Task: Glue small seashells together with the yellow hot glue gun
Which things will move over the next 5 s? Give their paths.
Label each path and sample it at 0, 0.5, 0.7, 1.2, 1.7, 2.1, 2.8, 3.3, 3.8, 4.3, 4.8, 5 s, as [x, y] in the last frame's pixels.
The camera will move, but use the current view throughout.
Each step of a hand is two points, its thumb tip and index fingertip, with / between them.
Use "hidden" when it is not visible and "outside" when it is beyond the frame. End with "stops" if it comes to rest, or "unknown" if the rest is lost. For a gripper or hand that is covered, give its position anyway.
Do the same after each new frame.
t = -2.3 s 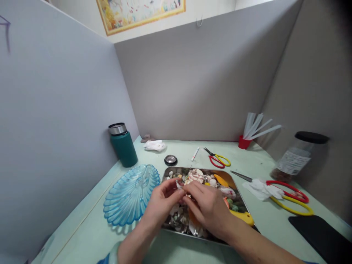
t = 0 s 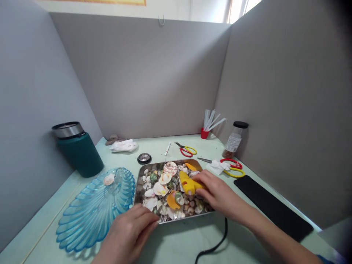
yellow hot glue gun: [189, 184] [199, 172] [203, 167] [185, 159] [190, 179] [188, 187] [186, 170] [188, 174] stops
white scallop shell with yellow spot: [160, 189] [160, 189] [160, 189] [163, 190] [155, 182] [155, 181] [157, 184] [157, 184] [155, 185] [157, 189] [155, 186] [154, 186]
left hand: [155, 222]/[161, 224] [159, 200]/[163, 200] [158, 193]/[163, 194] [159, 190]/[165, 183] [158, 182]/[157, 189] [159, 179]/[158, 181] [160, 178]/[159, 186] [160, 174]/[159, 182] [154, 170]/[155, 182] [159, 172]/[159, 183] [156, 170]/[155, 184] [155, 170]/[155, 183]

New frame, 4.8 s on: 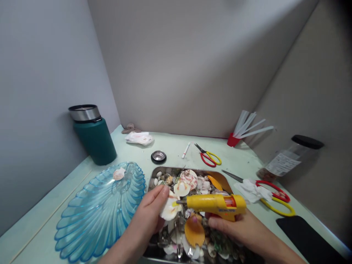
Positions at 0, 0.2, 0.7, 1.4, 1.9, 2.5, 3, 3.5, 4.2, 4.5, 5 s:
left hand: [175, 185]/[170, 201] [174, 183]/[170, 200] [179, 190]/[176, 204] [175, 190]/[173, 203] [177, 190]/[172, 194] [178, 188]/[172, 194] [176, 188]/[173, 196] [177, 190]/[174, 201] [178, 191]/[175, 201] [177, 189]/[173, 200] [175, 186]/[173, 196]
right hand: [207, 220]/[201, 212] [206, 221]/[197, 205] stops

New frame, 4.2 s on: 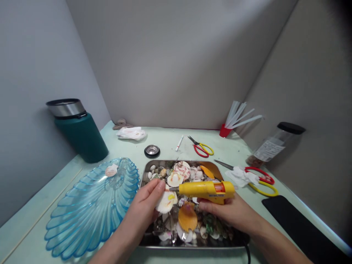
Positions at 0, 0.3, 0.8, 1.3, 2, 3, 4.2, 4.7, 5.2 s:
yellow hot glue gun: [210, 191] [209, 190] [210, 191] [216, 192] [203, 214] [197, 224] stops
white scallop shell with yellow spot: [167, 200] [165, 198] [164, 195] [162, 186] [156, 185] [162, 188] [168, 195] stops
metal safety pin: hidden hidden hidden hidden hidden [182, 168] [166, 183] stops
left hand: [170, 182]/[168, 192] [168, 180]/[166, 191] [166, 178]/[165, 187] [165, 180]/[161, 185] [159, 179]/[157, 179] [164, 182]/[164, 182] [169, 186]/[175, 185] [169, 186]/[173, 190] [169, 187]/[174, 190]
right hand: [197, 205]/[191, 193] [197, 205]/[192, 194] [198, 205]/[191, 192] [206, 200]/[205, 197] [213, 208]/[208, 196] [192, 165]/[188, 169] [178, 184]/[177, 189] [176, 185]/[176, 187] [179, 186]/[175, 191]

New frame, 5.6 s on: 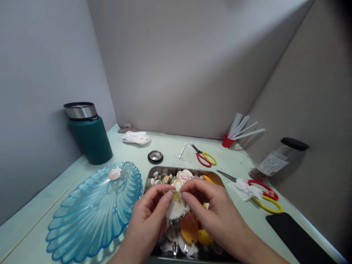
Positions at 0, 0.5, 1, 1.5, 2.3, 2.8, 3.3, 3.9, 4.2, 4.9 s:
white scallop shell with yellow spot: [176, 206] [173, 207] [173, 209] [176, 205] [176, 208] [177, 204] [176, 204] [178, 199] [181, 203] [184, 207]
left hand: [174, 193]/[175, 190] [168, 191]/[171, 191] [168, 191]/[171, 197] [172, 192]/[174, 188] [172, 193]/[175, 196] [177, 197]/[178, 191] [175, 197]/[178, 193] [171, 199]/[177, 196] [171, 204]/[179, 202] [173, 208]/[179, 205]
right hand: [185, 194]/[182, 201] [183, 194]/[182, 200] [185, 198]/[182, 202] [185, 196]/[182, 194] [186, 197]/[180, 198] [187, 194]/[182, 198] [186, 196]/[179, 197] [188, 197]/[183, 199] [192, 203]/[186, 205] [194, 206]/[193, 209]

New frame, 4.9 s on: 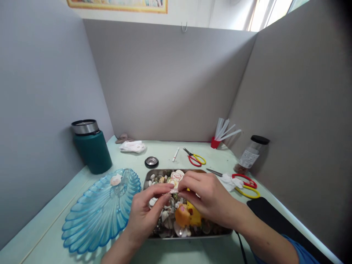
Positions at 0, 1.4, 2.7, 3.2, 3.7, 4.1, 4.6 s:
white scallop shell with yellow spot: [175, 194] [172, 197] [172, 194] [170, 193] stops
left hand: [167, 196]/[171, 193] [168, 190]/[169, 187] [169, 187]/[169, 190] [167, 186]/[167, 190] [169, 186]/[168, 188] [169, 186]/[168, 188] [165, 185]/[167, 189]
right hand: [181, 190]/[181, 194] [181, 187]/[176, 189] [178, 185]/[175, 186] [178, 186]/[173, 185] [177, 188]/[172, 186] [177, 185]/[178, 190] [183, 189]/[184, 189]

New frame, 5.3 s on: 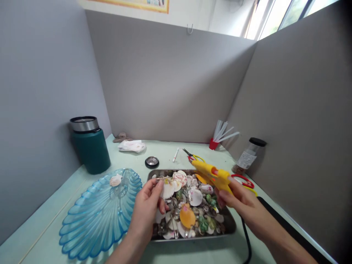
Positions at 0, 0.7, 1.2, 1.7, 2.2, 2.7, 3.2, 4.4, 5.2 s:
yellow hot glue gun: [216, 177] [197, 186] [198, 190] [194, 201] [194, 202] [195, 200] [194, 202] [195, 198] [197, 198]
left hand: [165, 180]/[165, 184] [165, 181]/[166, 183] [166, 183]/[167, 187] [167, 183]/[167, 189] [165, 181]/[165, 186] [163, 180]/[163, 185] [170, 183]/[167, 187] [164, 181]/[163, 184] [164, 187]/[166, 186]
right hand: [218, 190]/[211, 186] [191, 198]/[187, 192] [191, 199]/[192, 201] [191, 208]/[186, 199] [191, 209]/[187, 196] [192, 206]/[188, 194] [193, 209]/[188, 197] [193, 205]/[189, 194] [192, 204]/[188, 194]

